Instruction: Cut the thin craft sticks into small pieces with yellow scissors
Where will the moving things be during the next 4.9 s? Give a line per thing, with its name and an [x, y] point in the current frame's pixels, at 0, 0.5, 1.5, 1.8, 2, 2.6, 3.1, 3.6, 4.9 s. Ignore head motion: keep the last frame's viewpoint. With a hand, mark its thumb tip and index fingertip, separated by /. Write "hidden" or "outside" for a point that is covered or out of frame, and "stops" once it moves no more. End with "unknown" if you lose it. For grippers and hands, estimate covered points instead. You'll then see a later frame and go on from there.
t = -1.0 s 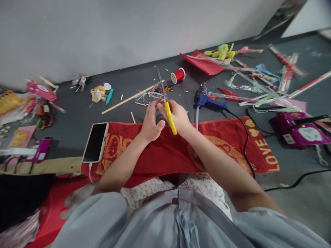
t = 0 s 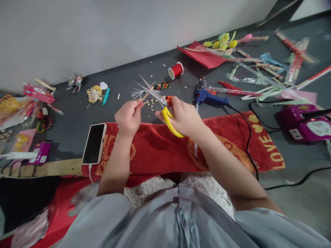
left hand: [141, 104]/[142, 102] [143, 105]/[143, 103] [144, 104]/[145, 105] [143, 103]/[146, 105] [144, 103]/[147, 106] [144, 103]/[146, 108] [145, 103]/[147, 110] [146, 104]/[150, 107] [147, 104]/[148, 110]

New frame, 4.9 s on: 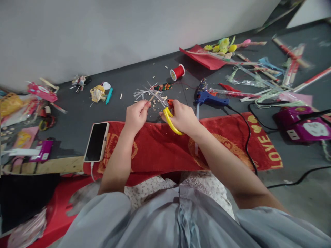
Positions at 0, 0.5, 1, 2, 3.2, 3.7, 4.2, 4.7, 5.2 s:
long thin wooden craft stick: [149, 101] [148, 102] [149, 102] [150, 101] [150, 102] [134, 105] [128, 93] [123, 99] [123, 96]
left hand: [150, 103]/[150, 109] [149, 103]/[149, 111] [149, 103]/[147, 113] [150, 103]/[152, 108] [151, 104]/[152, 112] [147, 107]/[149, 101] [173, 129]/[163, 98] [182, 131]/[165, 103] [180, 129]/[166, 102]
right hand: [160, 114]/[169, 110] [159, 112]/[169, 111] [163, 112]/[172, 112] [158, 111]/[169, 106] [158, 114]/[170, 111] [158, 108]/[168, 114] [158, 105]/[159, 115] [155, 108]/[159, 116] [155, 107]/[160, 115]

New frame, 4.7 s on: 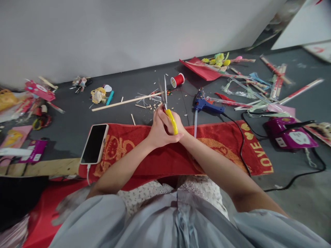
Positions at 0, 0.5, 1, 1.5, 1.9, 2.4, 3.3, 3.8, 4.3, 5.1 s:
yellow-handled scissors: [167, 107] [167, 107] [166, 107] [167, 110] [167, 112] [168, 113] [178, 102] [168, 106] stops
long thin wooden craft stick: [127, 102] [127, 99] [126, 98] [140, 111] [148, 106] [149, 107] [141, 90] [131, 104] stops
left hand: [182, 135]/[167, 108] [180, 134]/[167, 107] [179, 134]/[165, 105] [154, 113]/[154, 106] [149, 108]/[149, 108] [150, 108]/[151, 108] [168, 123]/[166, 109] [180, 137]/[166, 107] [180, 134]/[167, 107] [177, 134]/[165, 107]
right hand: [157, 112]/[160, 120] [157, 111]/[162, 119] [156, 111]/[161, 119] [160, 113]/[169, 113] [159, 116]/[168, 112] [159, 117]/[168, 112] [167, 103]/[170, 114] [158, 111]/[162, 118] [158, 111]/[163, 118] [158, 111]/[161, 117]

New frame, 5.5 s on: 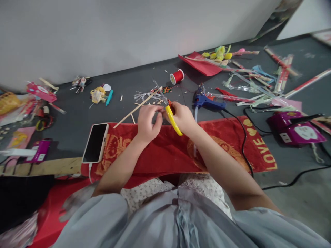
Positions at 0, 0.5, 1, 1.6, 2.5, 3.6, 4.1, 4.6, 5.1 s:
long thin wooden craft stick: [138, 107] [144, 104] [150, 103] [150, 104] [149, 103] [132, 92] [122, 99] stops
left hand: [161, 115]/[164, 109] [155, 114]/[159, 110] [151, 106]/[150, 106] [150, 106]/[148, 106] [150, 105]/[148, 104] [171, 123]/[163, 101] [181, 133]/[164, 103] [179, 128]/[165, 106] [179, 127]/[165, 106]
right hand: [159, 111]/[168, 113] [164, 108]/[172, 108] [162, 112]/[169, 107] [159, 115]/[168, 106] [159, 113]/[169, 108] [163, 102]/[165, 116] [155, 109]/[159, 118] stops

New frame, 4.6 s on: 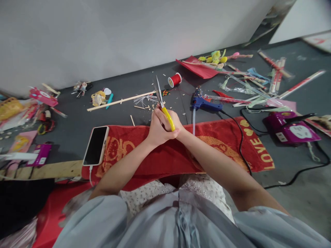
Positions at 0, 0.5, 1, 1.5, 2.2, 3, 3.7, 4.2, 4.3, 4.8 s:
long thin wooden craft stick: [122, 101] [121, 100] [137, 105] [146, 104] [146, 105] [136, 109] [123, 104] [122, 101] [122, 101] [121, 104]
left hand: [177, 130]/[163, 108] [177, 129]/[164, 109] [154, 117]/[156, 113] [146, 108]/[145, 107] [146, 107]/[146, 106] [149, 111]/[149, 105] [179, 133]/[164, 107] [177, 129]/[165, 109] [177, 129]/[164, 109] [177, 131]/[161, 105]
right hand: [154, 111]/[159, 120] [154, 111]/[158, 120] [160, 109]/[169, 113] [158, 115]/[167, 110] [157, 116]/[167, 112] [158, 114]/[168, 118] [155, 113]/[159, 120] stops

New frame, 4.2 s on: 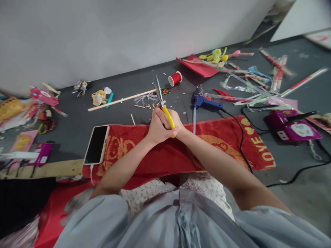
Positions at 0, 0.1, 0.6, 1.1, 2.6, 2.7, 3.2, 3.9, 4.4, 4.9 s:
yellow-handled scissors: [163, 106] [163, 106] [162, 107] [168, 107] [165, 111] [165, 110] [170, 103] [164, 105] stops
long thin wooden craft stick: [122, 100] [122, 100] [121, 103] [139, 108] [150, 104] [150, 103] [133, 95] [125, 102] [125, 101] [131, 105]
left hand: [178, 128]/[165, 108] [177, 128]/[165, 108] [178, 130]/[161, 104] [155, 113]/[153, 104] [148, 106]/[151, 105] [149, 107]/[150, 104] [175, 130]/[164, 103] [178, 128]/[165, 108] [178, 127]/[165, 106] [159, 119]/[156, 110]
right hand: [155, 112]/[157, 119] [155, 112]/[157, 119] [153, 110]/[158, 119] [160, 111]/[171, 114] [158, 115]/[169, 116] [158, 115]/[169, 117] [161, 105]/[163, 117] [155, 109]/[161, 119] [155, 110]/[161, 119] [157, 109]/[165, 117]

